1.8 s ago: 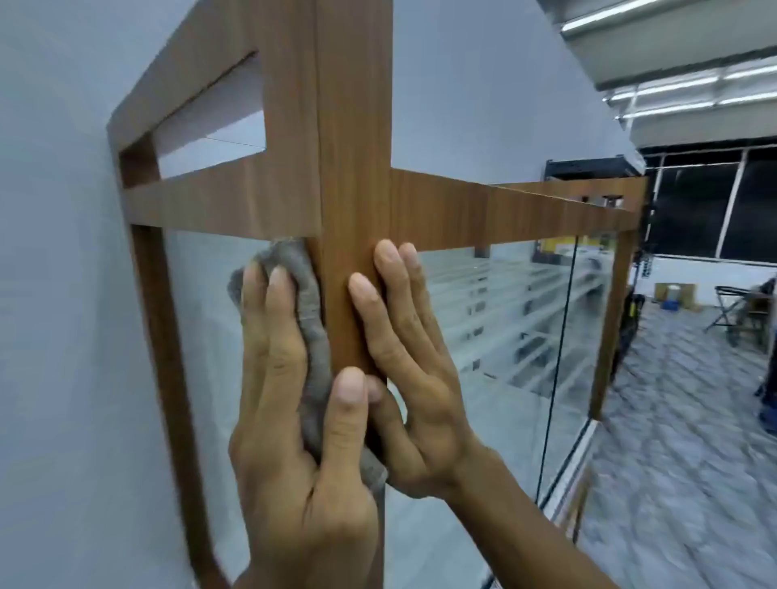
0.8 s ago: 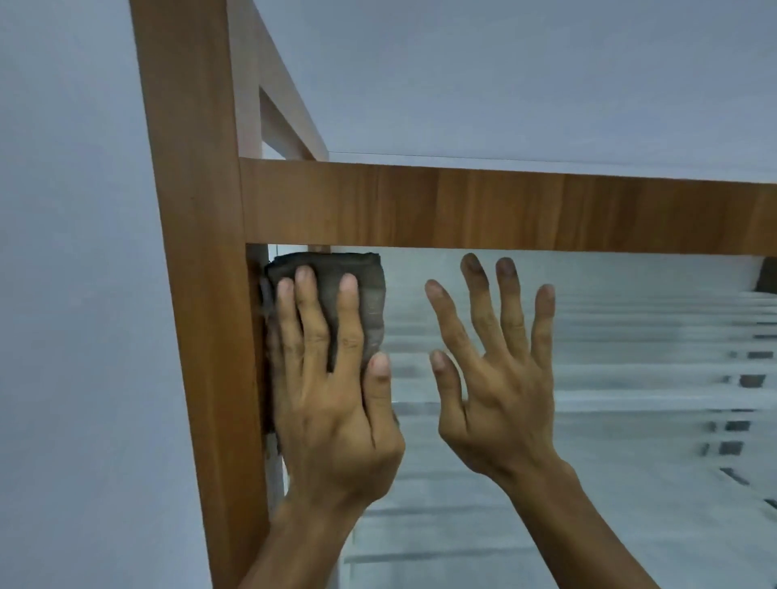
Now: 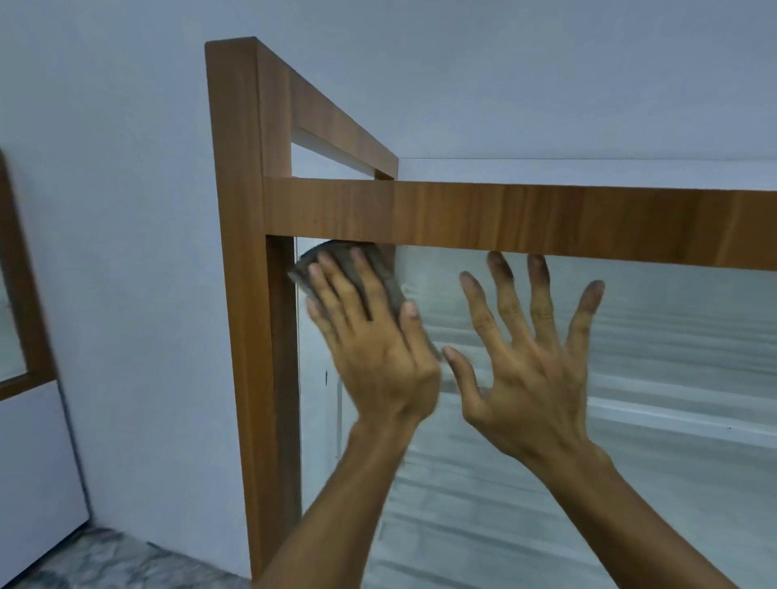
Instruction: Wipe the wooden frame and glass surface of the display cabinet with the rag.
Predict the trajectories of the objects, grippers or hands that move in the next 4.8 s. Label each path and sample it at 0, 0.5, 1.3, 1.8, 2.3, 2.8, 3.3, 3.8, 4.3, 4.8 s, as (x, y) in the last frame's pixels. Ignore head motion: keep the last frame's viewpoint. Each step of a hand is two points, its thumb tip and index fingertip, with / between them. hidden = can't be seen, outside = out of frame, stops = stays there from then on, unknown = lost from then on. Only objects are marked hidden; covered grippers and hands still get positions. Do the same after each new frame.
gray rag: (352, 289) (394, 302) (557, 316) (577, 310) (717, 321) outside outside (563, 321) (344, 304) (343, 356)
left hand: (403, 294)/(349, 247) (435, 326)/(401, 264) (590, 341)/(580, 276) (618, 328)/(586, 269) outside/(743, 271) outside outside (594, 356)/(587, 288) (378, 327)/(349, 274) (384, 375)/(347, 327)
right hand: (452, 336)/(476, 267) (460, 336)/(475, 267) (675, 364)/(706, 296) (746, 366)/(768, 299) outside outside outside (632, 357)/(648, 291) (459, 359)/(468, 290) (431, 383)/(438, 324)

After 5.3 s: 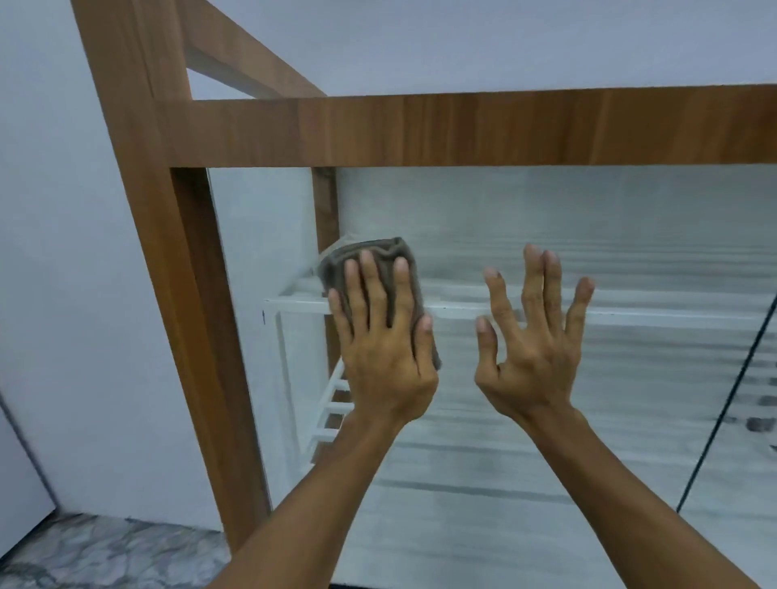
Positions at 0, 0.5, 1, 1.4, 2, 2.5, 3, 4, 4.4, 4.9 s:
gray rag: (376, 289) (451, 303) (568, 276) (701, 276) (656, 319) (466, 308) (276, 334) (322, 373) (379, 364) (383, 365)
left hand: (418, 305)/(389, 256) (485, 323)/(470, 270) (614, 295)/(585, 242) (747, 299)/(732, 241) (690, 349)/(690, 297) (494, 337)/(489, 284) (308, 346)/(272, 304) (364, 383)/(335, 343) (416, 382)/(406, 338) (417, 379)/(396, 334)
right hand: (487, 305)/(498, 257) (562, 312)/(572, 261) (661, 325)/(669, 273) outside (733, 335)/(752, 281) (519, 334)/(534, 280) (384, 349)/(375, 298) (396, 381)/(392, 345) (453, 384)/(454, 347) (467, 393)/(466, 353)

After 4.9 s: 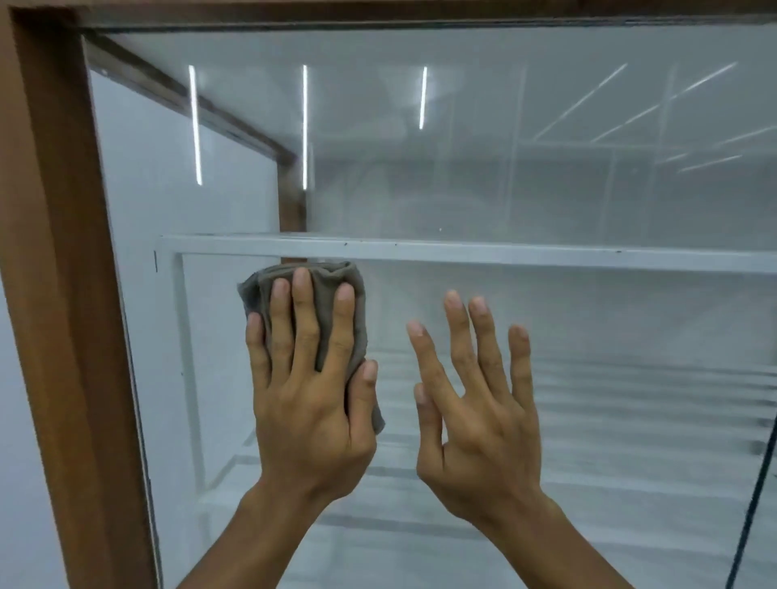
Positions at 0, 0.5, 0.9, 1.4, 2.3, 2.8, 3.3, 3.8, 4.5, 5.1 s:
gray rag: (311, 325) (313, 348) (295, 350) (457, 321) (723, 339) (568, 363) (218, 364) (187, 406) (336, 454) (503, 423)
left hand: (360, 351)/(331, 282) (367, 381)/(340, 291) (347, 376)/(311, 288) (521, 353)/(507, 271) outside (609, 407)/(631, 325) (258, 395)/(228, 311) (226, 432)/(188, 358) (371, 484)/(364, 412) (560, 463)/(561, 389)
right hand: (428, 372)/(425, 311) (421, 388)/(418, 317) (432, 397)/(438, 331) (549, 402)/(580, 337) outside (622, 449)/(666, 353) (287, 418)/(296, 347) (278, 443)/(283, 381) (464, 491)/(482, 414) (566, 498)/(584, 427)

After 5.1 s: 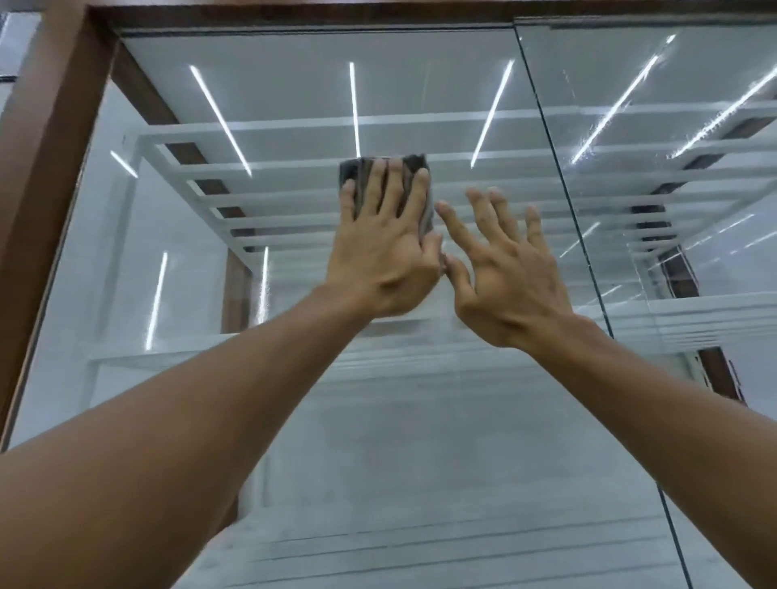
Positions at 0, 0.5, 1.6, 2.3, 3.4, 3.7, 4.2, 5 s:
gray rag: (386, 206) (459, 221) (430, 245) (188, 281) (230, 283) (304, 272) (437, 260) (538, 294)
left hand: (434, 226)/(416, 164) (501, 241)/(488, 184) (466, 275)/(462, 214) (221, 310)/(219, 238) (288, 307)/(259, 237) (352, 299)/(326, 231) (492, 288)/(467, 220) (584, 338)/(568, 265)
right hand: (448, 253)/(443, 198) (514, 274)/(515, 208) (484, 304)/(486, 236) (242, 311)/(258, 245) (331, 340)/(331, 275) (406, 331)/(401, 269) (522, 337)/(511, 278) (606, 329)/(615, 267)

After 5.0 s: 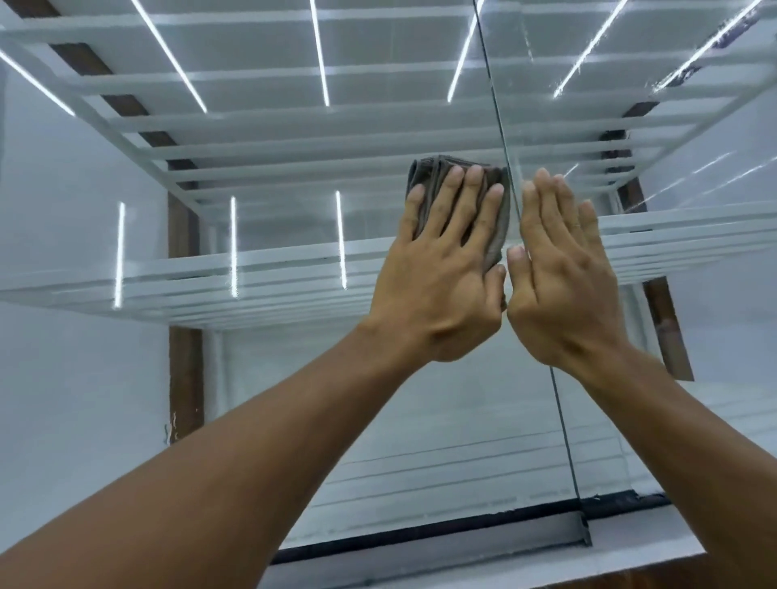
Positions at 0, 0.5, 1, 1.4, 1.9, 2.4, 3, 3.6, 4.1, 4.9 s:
gray rag: (456, 213) (284, 248) outside outside (211, 298) (350, 261) (491, 342) (315, 349) (28, 382) (96, 447)
left hand: (499, 255)/(488, 181) (321, 288)/(313, 208) (25, 332)/outside (47, 349)/(20, 265) (242, 350)/(242, 266) (401, 298)/(378, 217) (539, 404)/(526, 314) (353, 399)/(341, 314) (78, 420)/(65, 335) (128, 511)/(146, 412)
right hand: (520, 246)/(536, 182) (343, 273)/(349, 209) (87, 337)/(104, 260) (77, 346)/(102, 269) (305, 338)/(304, 270) (455, 321)/(448, 258) (566, 367)/(570, 301) (369, 381)/(376, 308) (84, 403)/(102, 322) (257, 446)/(242, 372)

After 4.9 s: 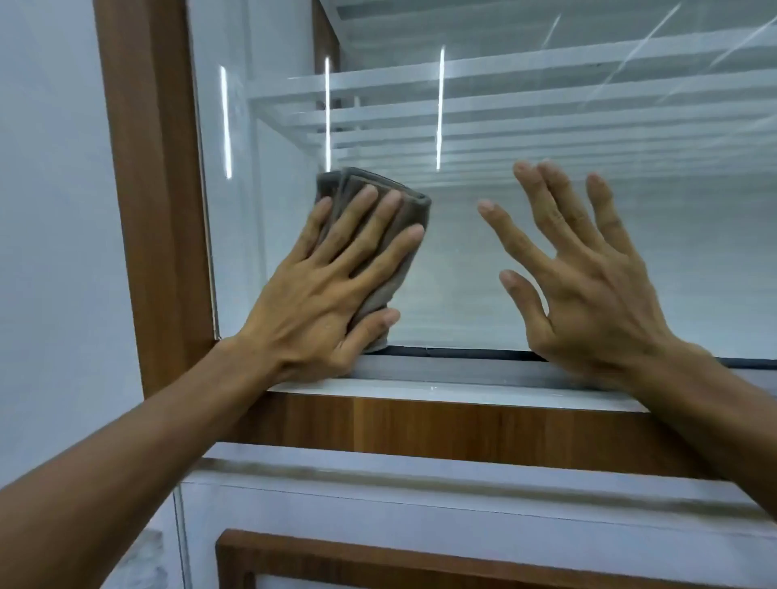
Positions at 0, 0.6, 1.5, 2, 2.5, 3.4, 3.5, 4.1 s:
gray rag: (370, 243) (605, 205) outside (510, 256) (338, 253) (436, 83) outside outside
left hand: (396, 298)/(408, 219) (662, 262)/(658, 160) outside (541, 317)/(553, 225) (376, 300)/(370, 215) (489, 132)/(460, 31) (554, 15)/outside outside
right hand: (505, 262)/(498, 190) (684, 226)/(702, 149) outside (564, 264)/(586, 182) (381, 255)/(395, 171) (507, 82)/outside outside outside

